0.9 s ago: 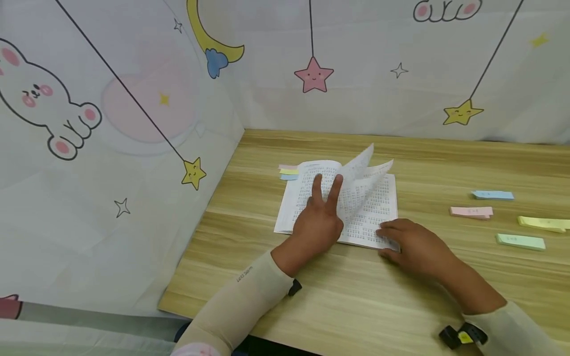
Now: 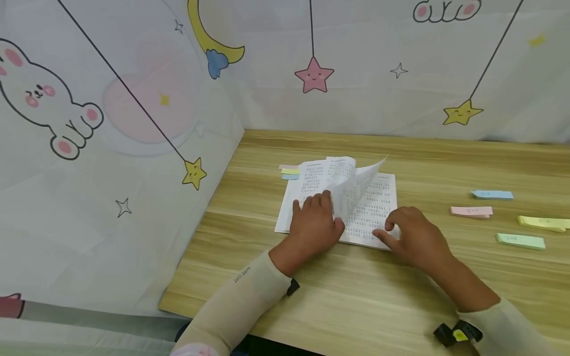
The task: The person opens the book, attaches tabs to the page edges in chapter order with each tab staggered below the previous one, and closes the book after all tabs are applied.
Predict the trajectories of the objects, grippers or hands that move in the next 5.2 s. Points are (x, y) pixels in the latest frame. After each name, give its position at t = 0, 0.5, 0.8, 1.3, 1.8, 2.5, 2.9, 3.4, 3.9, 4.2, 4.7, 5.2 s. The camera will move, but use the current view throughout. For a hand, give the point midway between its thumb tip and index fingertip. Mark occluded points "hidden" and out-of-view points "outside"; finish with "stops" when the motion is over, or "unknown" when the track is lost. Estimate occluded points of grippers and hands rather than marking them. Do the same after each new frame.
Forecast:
left hand: (326, 205) (332, 224) (337, 231) (330, 202) (333, 220) (339, 226) (326, 196) (341, 217) (335, 216) (340, 225) (334, 217) (337, 230)

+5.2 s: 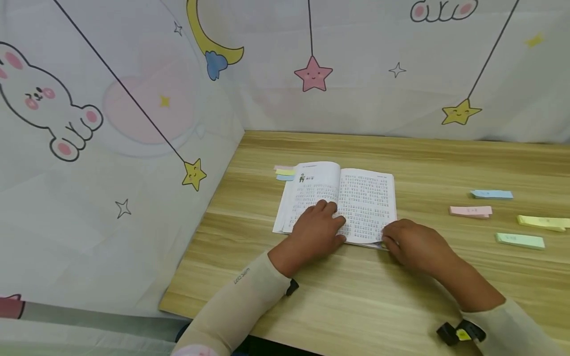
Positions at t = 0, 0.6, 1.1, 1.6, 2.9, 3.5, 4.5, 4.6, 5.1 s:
green sticky tab: (520, 239) (520, 239) (520, 239) (501, 236) (501, 237) (494, 236) (396, 194) stops
right hand: (378, 239) (379, 242) (436, 222) (495, 231) (499, 232) (492, 240) (384, 190) stops

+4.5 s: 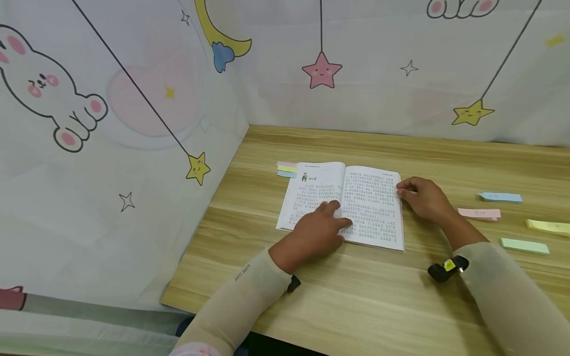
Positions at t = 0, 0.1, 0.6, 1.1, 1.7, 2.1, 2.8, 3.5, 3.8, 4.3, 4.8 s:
green sticky tab: (403, 194) (403, 194) (403, 193) (403, 194) (404, 195) (295, 179) stops
left hand: (340, 230) (340, 230) (340, 230) (340, 230) (341, 230) (343, 232) (342, 226) (332, 210) (344, 234) (330, 190) (344, 230)
right hand: (390, 189) (390, 188) (389, 188) (389, 189) (389, 197) (387, 236) (405, 243) (388, 242) (390, 236) (389, 232) (389, 230)

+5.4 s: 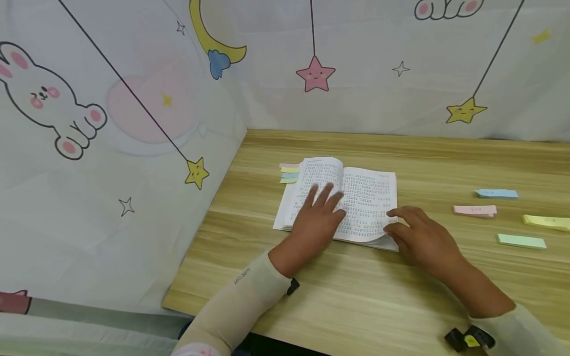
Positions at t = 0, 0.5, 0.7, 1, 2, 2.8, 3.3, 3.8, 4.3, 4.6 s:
left hand: (333, 212) (338, 227) (337, 215) (328, 194) (335, 217) (333, 202) (336, 206) (336, 217) (335, 202) (334, 204)
right hand: (383, 233) (387, 227) (386, 227) (378, 230) (379, 230) (381, 231) (378, 218) (389, 211) (383, 209) (384, 210)

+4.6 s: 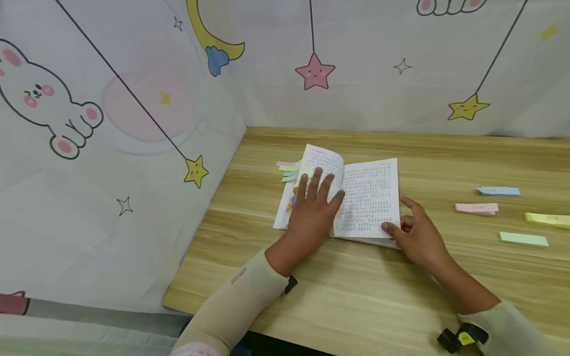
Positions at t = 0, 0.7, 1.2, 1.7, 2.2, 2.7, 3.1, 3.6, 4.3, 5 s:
left hand: (335, 203) (325, 198) (341, 232) (325, 189) (341, 230) (324, 190) (337, 230) stops
right hand: (385, 209) (372, 237) (379, 232) (383, 226) (385, 227) (373, 239) (375, 239) (375, 240) (375, 240) (442, 203)

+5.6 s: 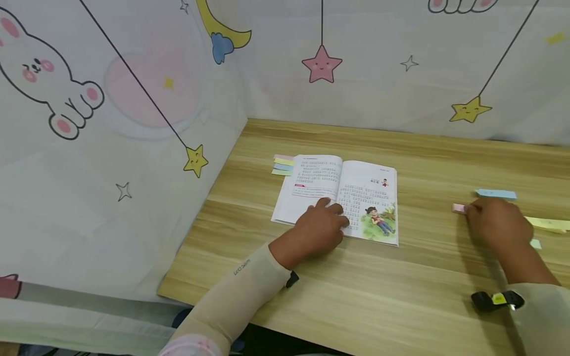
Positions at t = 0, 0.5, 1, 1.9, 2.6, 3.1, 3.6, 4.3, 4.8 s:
pink sticky tab: (466, 209) (465, 209) (461, 208) (413, 200) (399, 196) (399, 196) (398, 196) (407, 199) (407, 199)
right hand: (459, 205) (456, 203) (452, 203) (400, 197) (385, 194) (385, 194) (387, 192) (391, 231) (405, 240)

